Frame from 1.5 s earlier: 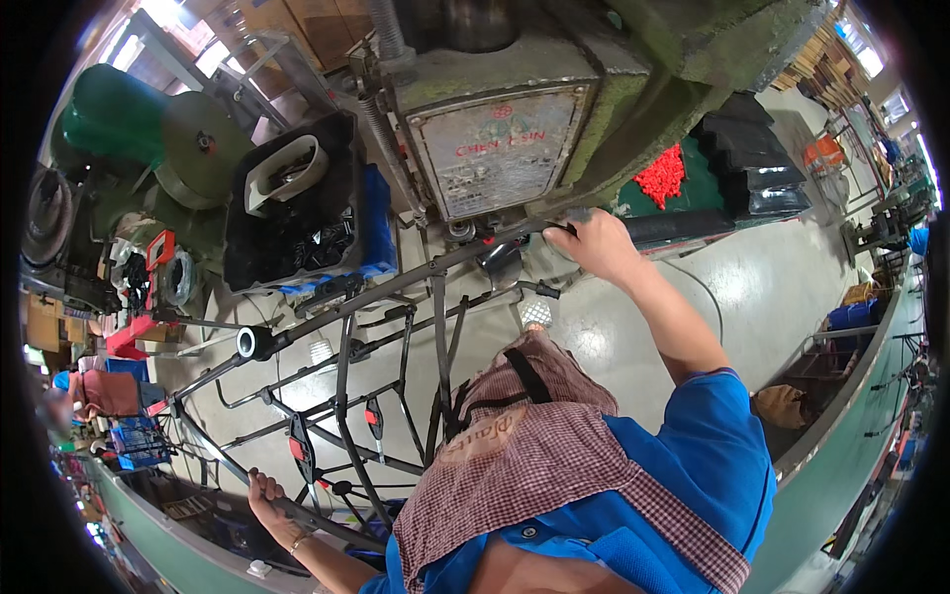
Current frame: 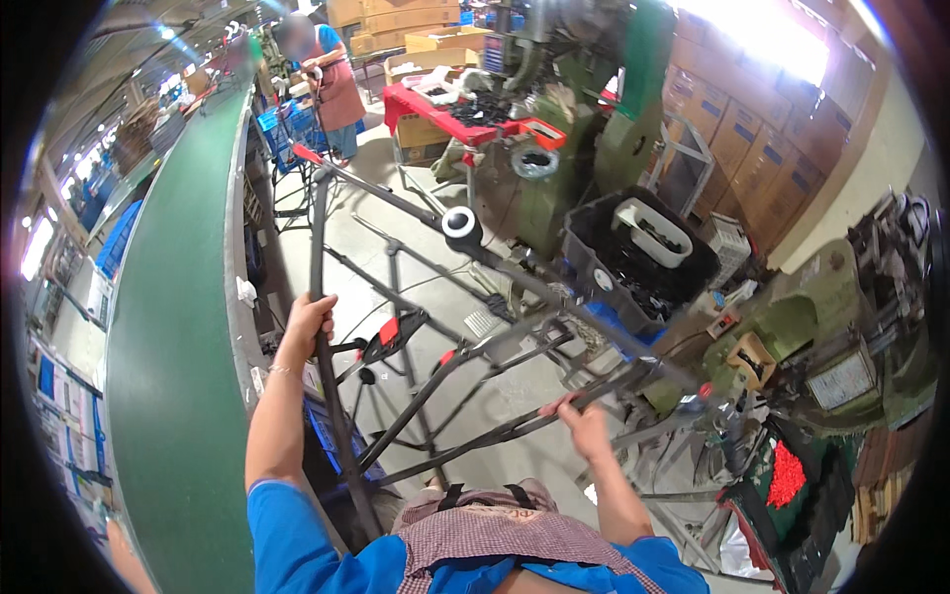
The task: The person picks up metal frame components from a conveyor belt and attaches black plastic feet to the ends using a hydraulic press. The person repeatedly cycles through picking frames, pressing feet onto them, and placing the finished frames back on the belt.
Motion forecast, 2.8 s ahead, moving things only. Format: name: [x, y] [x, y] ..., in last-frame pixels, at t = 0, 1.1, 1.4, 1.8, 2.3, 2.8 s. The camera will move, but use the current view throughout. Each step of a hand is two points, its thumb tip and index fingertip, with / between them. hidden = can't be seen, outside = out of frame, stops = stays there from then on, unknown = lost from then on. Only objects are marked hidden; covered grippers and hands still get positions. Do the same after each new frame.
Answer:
black metal tube frame: [445, 364] [476, 277] [474, 209] [479, 252] [487, 239] [490, 227]
left hand: [336, 298]/[328, 303] [479, 223]/[482, 216] [465, 176]/[461, 171] [457, 141]/[453, 139] [482, 144]/[489, 138] [504, 131]/[505, 132]
right hand: [560, 403]/[560, 409] [474, 250]/[480, 242] [575, 342]/[575, 354] [549, 364]/[544, 371] [563, 378]/[541, 399] [531, 354]/[514, 373]

